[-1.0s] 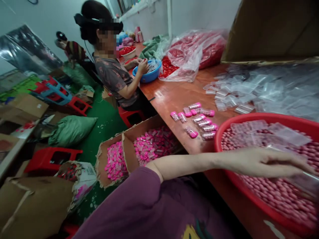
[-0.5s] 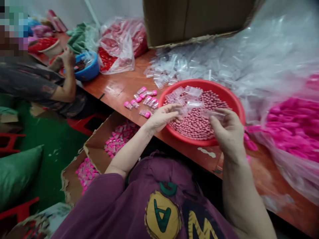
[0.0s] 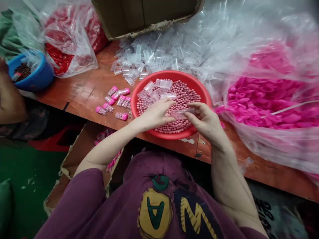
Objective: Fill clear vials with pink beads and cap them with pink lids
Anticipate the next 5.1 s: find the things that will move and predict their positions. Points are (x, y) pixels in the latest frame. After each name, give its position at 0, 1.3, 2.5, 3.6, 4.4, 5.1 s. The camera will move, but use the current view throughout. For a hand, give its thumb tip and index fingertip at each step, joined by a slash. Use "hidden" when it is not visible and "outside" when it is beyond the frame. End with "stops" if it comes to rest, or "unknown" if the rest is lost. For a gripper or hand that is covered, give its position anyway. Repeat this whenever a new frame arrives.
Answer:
clear plastic vial: (182, 113) (192, 111) hidden hidden hidden hidden
clear plastic vial: hidden hidden (157, 89) (193, 111) (185, 114) (186, 117)
left hand: (172, 118)/(174, 109) (151, 114)/(152, 108) (156, 91)/(160, 91) (185, 116)/(189, 116) (185, 115)/(189, 108) (186, 113)/(188, 111)
right hand: (183, 113)/(183, 106) (189, 118)/(186, 111) (169, 102)/(166, 91) (224, 128)/(218, 125) (200, 118)/(198, 117) (192, 120)/(193, 111)

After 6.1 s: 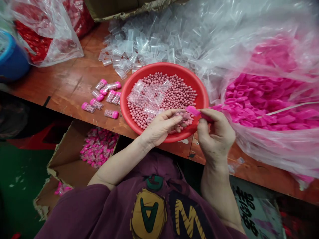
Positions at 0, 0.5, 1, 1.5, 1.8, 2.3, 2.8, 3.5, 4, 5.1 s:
clear plastic vial: (185, 119) (180, 120) (180, 120) (184, 129) (183, 131) (177, 115) (161, 132) (96, 104) (95, 101) (95, 101)
pink flip-top lid: (192, 111) (186, 114) (185, 117) (191, 127) (192, 131) (179, 107) (164, 126) hidden hidden hidden
clear plastic vial: hidden hidden hidden hidden hidden hidden hidden hidden (165, 115) (181, 106)
left hand: (187, 114)/(185, 112) (189, 116)/(187, 114) (192, 117)/(188, 119) (199, 125)/(190, 127) (201, 129)/(190, 131) (184, 107)/(183, 110) (168, 130)/(172, 126) (106, 104)/(100, 94) (159, 112)/(161, 115) (176, 111)/(177, 110)
right hand: (201, 118)/(197, 110) (191, 116)/(188, 112) (189, 121)/(183, 112) unknown

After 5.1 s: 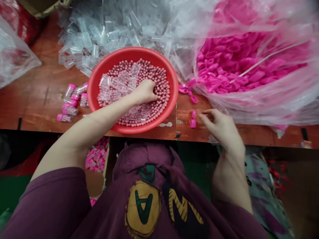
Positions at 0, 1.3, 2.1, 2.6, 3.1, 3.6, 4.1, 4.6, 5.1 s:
clear plastic vial: (156, 90) (141, 102) (138, 100) (122, 95) (135, 97) (136, 98) (136, 100) (140, 107) (136, 102)
pink flip-top lid: (193, 119) (134, 86) (118, 91) (130, 88) (123, 80) (122, 88) (126, 91) (135, 100) (131, 92)
left hand: (152, 97)/(153, 95) (136, 103)/(139, 102) (128, 94)/(134, 96) (108, 91)/(110, 89) (127, 92)/(129, 94) (128, 92)/(131, 94) (129, 93)/(133, 95) (135, 104)/(138, 107) (123, 90)/(132, 96)
right hand: (197, 113)/(199, 112) (141, 91)/(140, 83) (141, 91)/(135, 90) (133, 95)/(137, 92) (131, 87)/(129, 78) (133, 92)/(126, 87) (132, 93)/(128, 92) (124, 88)/(121, 86) (128, 112)/(122, 83)

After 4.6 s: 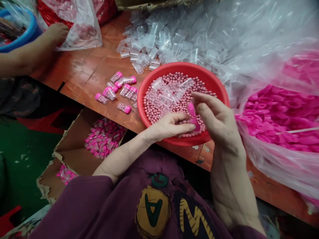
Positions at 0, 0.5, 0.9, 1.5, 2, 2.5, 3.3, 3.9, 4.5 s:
clear plastic vial: (187, 124) (181, 116) (185, 117) (123, 90) (120, 96) stops
pink flip-top lid: (194, 118) (186, 107) (186, 109) (148, 96) (126, 88) stops
clear plastic vial: hidden hidden hidden hidden (182, 124) (186, 120) (200, 117) (194, 114) (189, 114)
pink flip-top lid: hidden hidden hidden hidden hidden hidden (227, 127) (229, 102) (192, 103)
left hand: (207, 127)/(193, 125) (190, 105)/(188, 112) (194, 116)/(189, 107) (131, 83)/(125, 71) (183, 122)/(182, 119) (183, 124)/(182, 124) (196, 124)/(199, 120) (197, 117)/(194, 107) (197, 113)/(193, 108)
right hand: (194, 105)/(187, 100) (174, 123)/(189, 98) (177, 121)/(186, 103) (188, 125)/(189, 118) (226, 124)/(225, 119) (217, 118)/(212, 114) (226, 133)/(228, 127) (219, 113)/(234, 104) (200, 110)/(198, 106)

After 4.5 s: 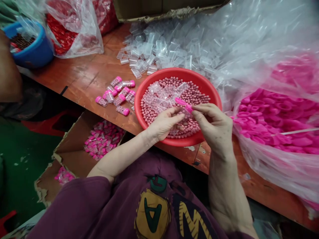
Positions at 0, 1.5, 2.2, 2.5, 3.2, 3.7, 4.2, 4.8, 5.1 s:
clear plastic vial: (183, 116) (186, 123) (181, 118) (179, 120) hidden hidden hidden hidden hidden
pink flip-top lid: (184, 105) (192, 118) (186, 110) (182, 112) hidden hidden hidden hidden hidden
clear plastic vial: hidden hidden hidden hidden (170, 125) (187, 108) (194, 115) (196, 121) (188, 121)
pink flip-top lid: hidden hidden hidden hidden hidden hidden (229, 121) (246, 112) (216, 111)
left hand: (189, 114)/(187, 109) (199, 120)/(192, 118) (187, 111)/(185, 113) (188, 111)/(188, 110) (175, 102)/(173, 92) (195, 116)/(195, 107) (186, 124)/(191, 125) (198, 120)/(204, 115) (187, 117)/(197, 115)
right hand: (192, 111)/(190, 108) (198, 95)/(184, 102) (171, 124)/(183, 105) (173, 122)/(179, 108) (170, 130)/(176, 131) (186, 119)/(187, 107) (229, 124)/(227, 119) (203, 114)/(206, 105) (200, 112)/(206, 100)

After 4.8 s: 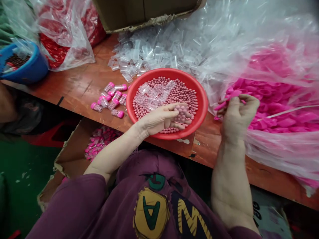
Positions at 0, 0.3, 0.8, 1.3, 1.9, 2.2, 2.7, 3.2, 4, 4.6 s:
clear plastic vial: (182, 113) (176, 115) (171, 113) (172, 111) (171, 116) (170, 119) (171, 116) (171, 116) (168, 120) (169, 125)
pink flip-top lid: (228, 100) (198, 102) (188, 109) (180, 106) (176, 108) (175, 110) (175, 107) (181, 101) (173, 112) (174, 116)
left hand: (183, 111)/(189, 107) (174, 111)/(184, 108) (175, 111)/(175, 109) (176, 115)/(177, 106) (175, 109)/(176, 112) (173, 109)/(175, 113) (175, 109)/(176, 111) (174, 108)/(177, 108) (179, 113)/(176, 111) (177, 116)/(178, 116)
right hand: (191, 108)/(193, 99) (185, 104)/(189, 93) (182, 110)/(189, 95) (180, 110)/(179, 99) (179, 111)/(176, 104) (180, 111)/(175, 108) (179, 110)/(175, 106) (183, 104)/(180, 101) (176, 113)/(172, 108) (175, 118)/(169, 110)

